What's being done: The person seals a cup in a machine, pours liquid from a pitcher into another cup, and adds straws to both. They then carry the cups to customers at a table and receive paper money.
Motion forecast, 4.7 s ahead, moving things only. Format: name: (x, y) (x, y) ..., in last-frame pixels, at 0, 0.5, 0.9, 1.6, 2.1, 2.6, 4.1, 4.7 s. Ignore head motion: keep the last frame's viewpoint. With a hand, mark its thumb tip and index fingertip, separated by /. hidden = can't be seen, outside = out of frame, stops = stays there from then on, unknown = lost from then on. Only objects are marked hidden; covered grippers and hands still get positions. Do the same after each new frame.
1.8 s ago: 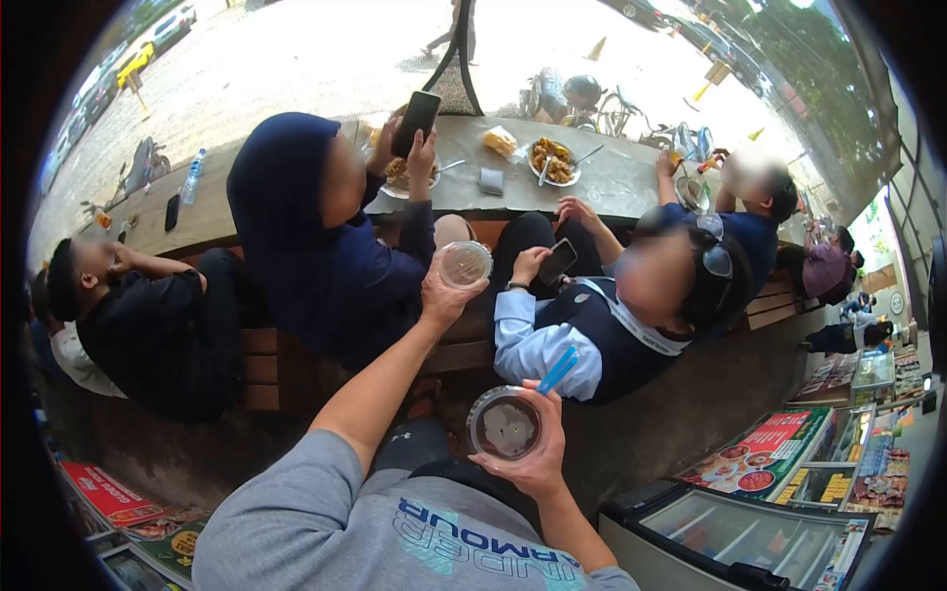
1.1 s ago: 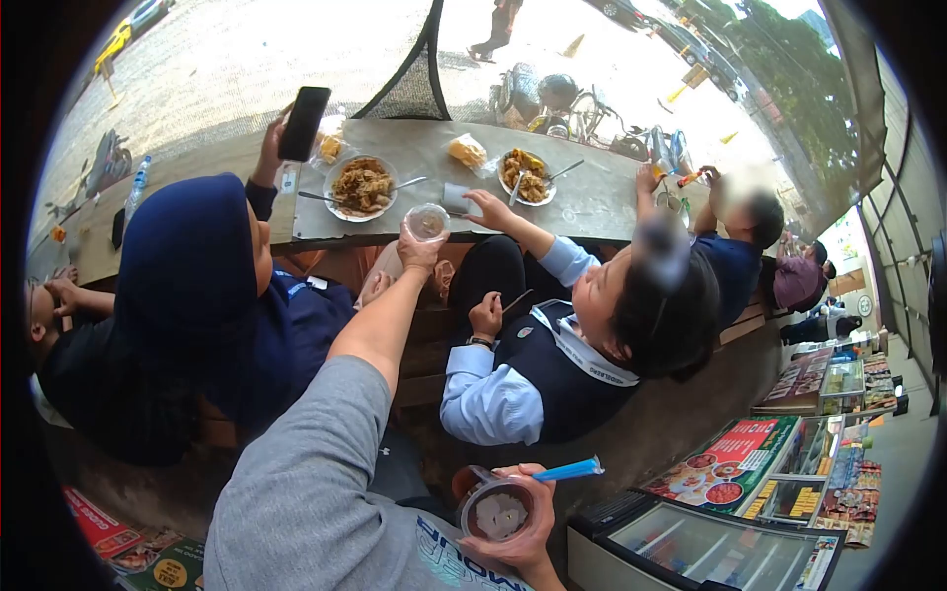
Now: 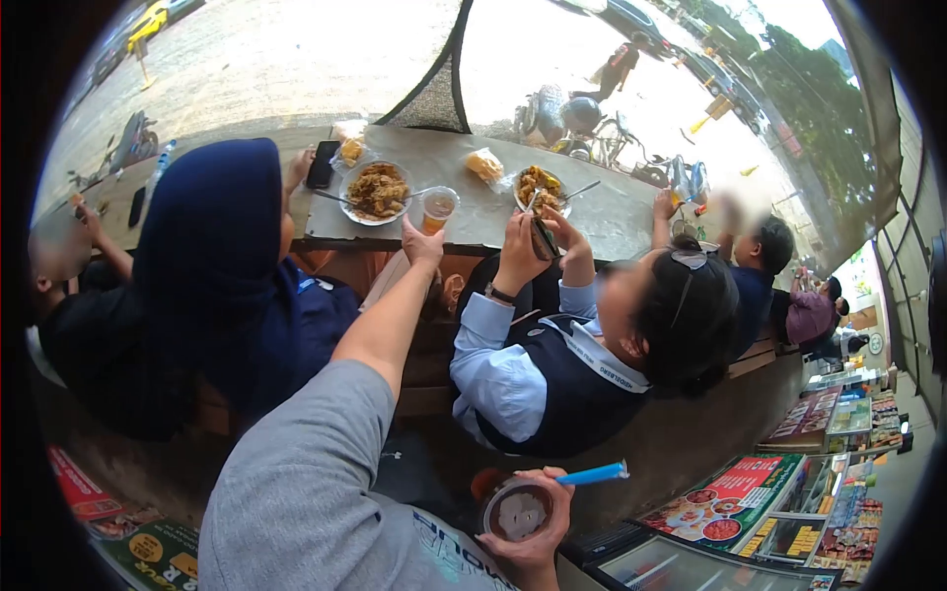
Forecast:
sealed cup of light tea: (436, 210) (496, 195) stops
sealed cup of dark tea: (516, 510) (493, 586) (440, 556) (471, 279) (461, 223) (446, 206) (447, 198) (447, 198)
blue straw: (589, 473) (506, 543) outside (265, 551) (279, 560) hidden (340, 526) (451, 261)
blue straw: (592, 479) (492, 483) (286, 539) (270, 548) (282, 561) hidden (345, 513) (467, 256)
left hand: (443, 229)/(403, 209) (526, 569)/(526, 554) (285, 586)/(289, 573) (274, 544)/(271, 540) (290, 551)/(286, 547) (275, 545)/(272, 541) (342, 532)/(342, 525) (349, 523)/(346, 500)
right hand: (472, 531)/(531, 480) outside/(488, 562) outside/(428, 534) (435, 286)/(488, 257) (435, 222)/(479, 207) (425, 206)/(463, 193) (395, 461)/(382, 420) (444, 300)/(443, 301)

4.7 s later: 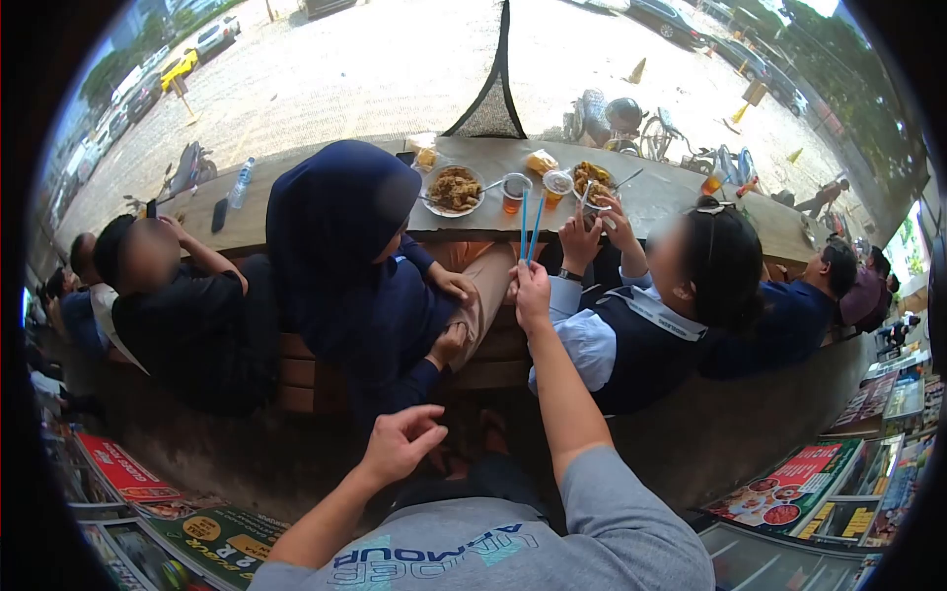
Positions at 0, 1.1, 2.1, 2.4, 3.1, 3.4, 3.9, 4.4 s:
blue straw: (524, 229) (521, 182) stops
blue straw: (536, 230) (534, 185) (560, 185) (562, 185) (557, 187) stops
paper money: hidden hidden hidden hidden (648, 213) (648, 213) (634, 296) (558, 344)
left hand: (440, 431)/(439, 413) (374, 487)/(368, 483) (373, 498)/(367, 494) (376, 499)/(370, 496) (373, 497)/(368, 492) (355, 476)/(353, 468) (363, 481)/(362, 473) (344, 511)/(346, 496)
right hand: (521, 259)/(519, 262) (518, 198)/(515, 201) (549, 194)/(547, 201) (549, 190)/(545, 198) (538, 206)/(546, 212) (612, 316)/(575, 310) (620, 334)/(619, 329) (490, 452)/(491, 427)

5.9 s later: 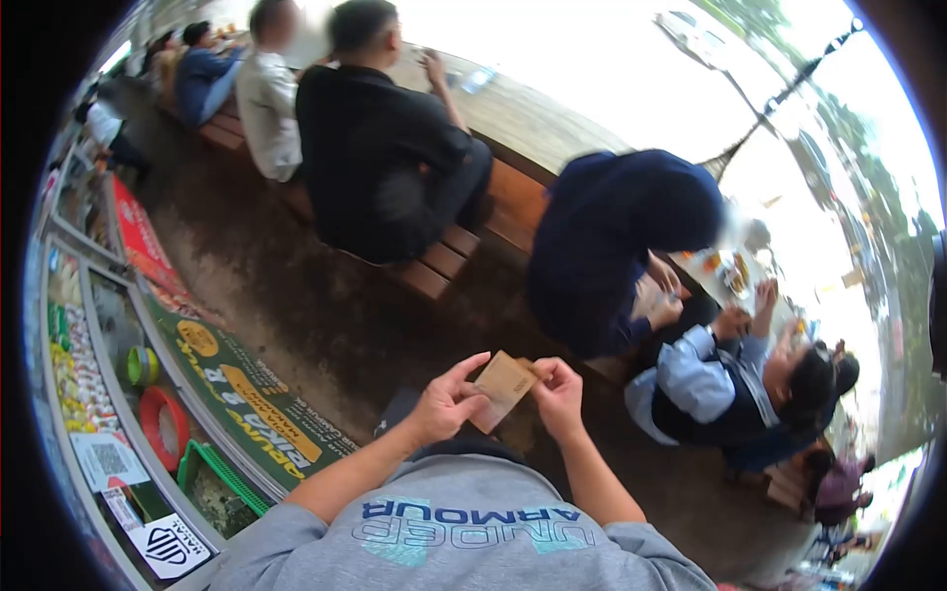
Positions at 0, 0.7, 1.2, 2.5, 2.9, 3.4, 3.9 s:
paper money: (502, 390) (268, 233) (167, 195) (123, 138) (138, 119) (152, 93) (138, 98)
left hand: (483, 401)/(489, 363) (206, 204)/(209, 202) (138, 173)/(143, 174) (112, 127)/(113, 122) (121, 111)/(124, 110) (138, 103)/(140, 104) (129, 113)/(130, 114)
right hand: (525, 374)/(536, 378) (218, 199)/(221, 190) (146, 159)/(146, 162) (115, 122)/(115, 125) (128, 104)/(126, 105) (139, 82)/(138, 82) (129, 87)/(128, 88)

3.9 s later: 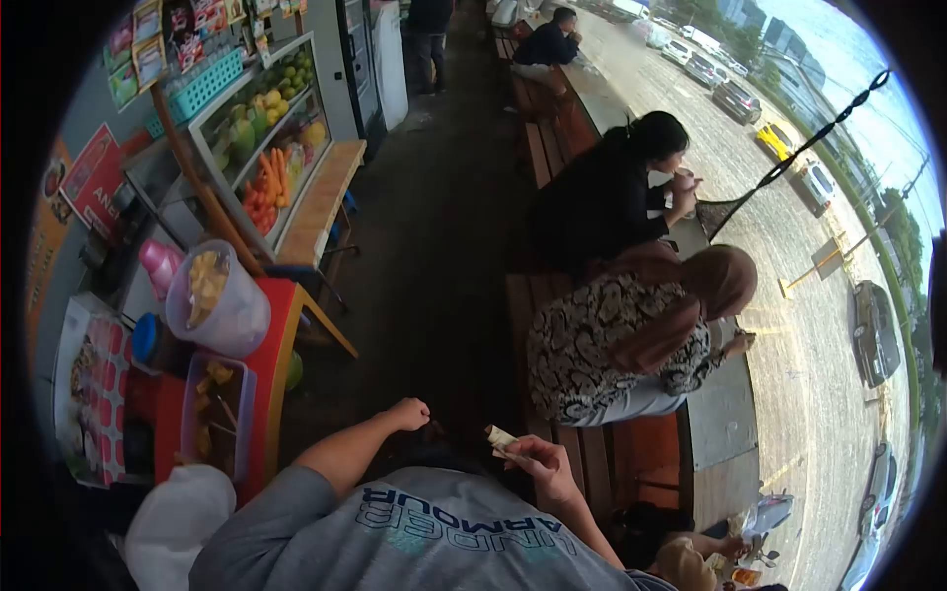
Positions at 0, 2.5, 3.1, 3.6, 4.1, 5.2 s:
paper money: (502, 439) (493, 18) (477, 8) (483, 8) (477, 3) outside
right hand: (513, 460)/(508, 451) (493, 18)/(493, 19) (478, 7)/(478, 8) (483, 8)/(483, 9) (478, 2)/(478, 3) outside

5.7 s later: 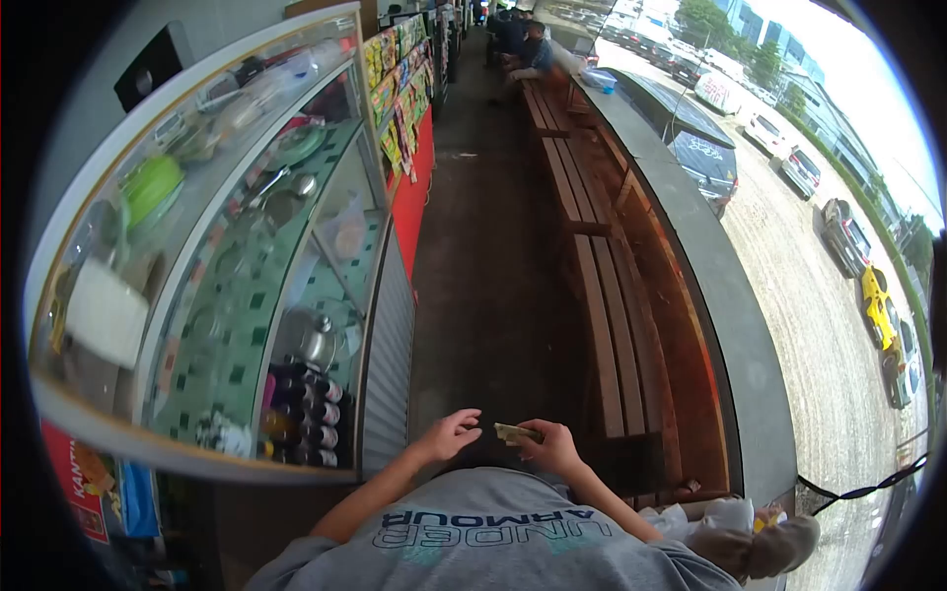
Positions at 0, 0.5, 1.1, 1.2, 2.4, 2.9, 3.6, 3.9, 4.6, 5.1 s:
paper money: (515, 433) (516, 178) (522, 109) (524, 105) (507, 71) (483, 46) (482, 35) (476, 32) (438, 23) (420, 22)
left hand: (478, 433)/(477, 413) (512, 174)/(514, 182) (476, 110)/(473, 111) (481, 101)/(480, 102) (452, 70)/(450, 71) (451, 71)/(450, 73) (468, 49)/(469, 51) (460, 48)/(460, 50) (431, 50)/(429, 53) (409, 48)/(407, 49)
right hand: (521, 435)/(519, 428) (516, 177)/(515, 177) (519, 107)/(520, 111) (521, 103)/(522, 107) (506, 71)/(506, 72) (482, 46)/(482, 47) (482, 35)/(482, 36) (476, 32)/(475, 32) (440, 23)/(438, 23) (421, 23)/(421, 22)

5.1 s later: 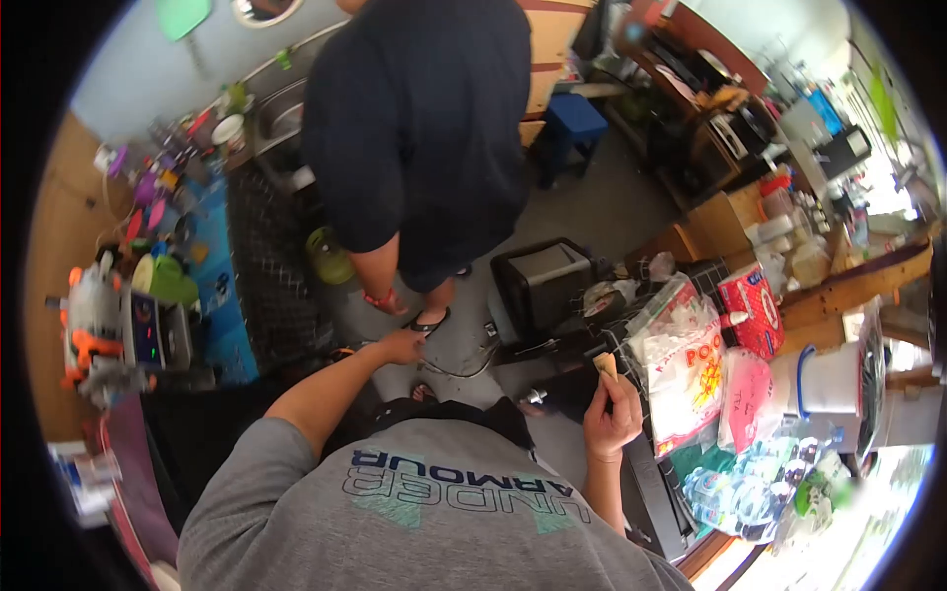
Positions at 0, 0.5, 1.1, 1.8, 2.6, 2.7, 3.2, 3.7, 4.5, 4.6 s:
paper money: (607, 368) (591, 381) (621, 360) (632, 251) (634, 262) (632, 260) (629, 256) (643, 257) (654, 265) (661, 258)
left hand: (422, 358)/(422, 347) (440, 357)/(438, 351) (505, 261)/(503, 260) (506, 226)/(510, 227) (503, 214)/(497, 203) (502, 211)/(496, 198) (514, 180)/(511, 165) (538, 165)/(533, 155) (478, 174)/(477, 172) (480, 178)/(478, 179)
right hand: (607, 379)/(608, 375) (589, 405)/(593, 395) (615, 376)/(622, 369) (630, 265)/(638, 254) (636, 271)/(648, 266) (635, 270)/(645, 264) (632, 269)/(641, 263) (645, 270)/(653, 267) (654, 273)/(661, 271) (661, 265)/(667, 262)

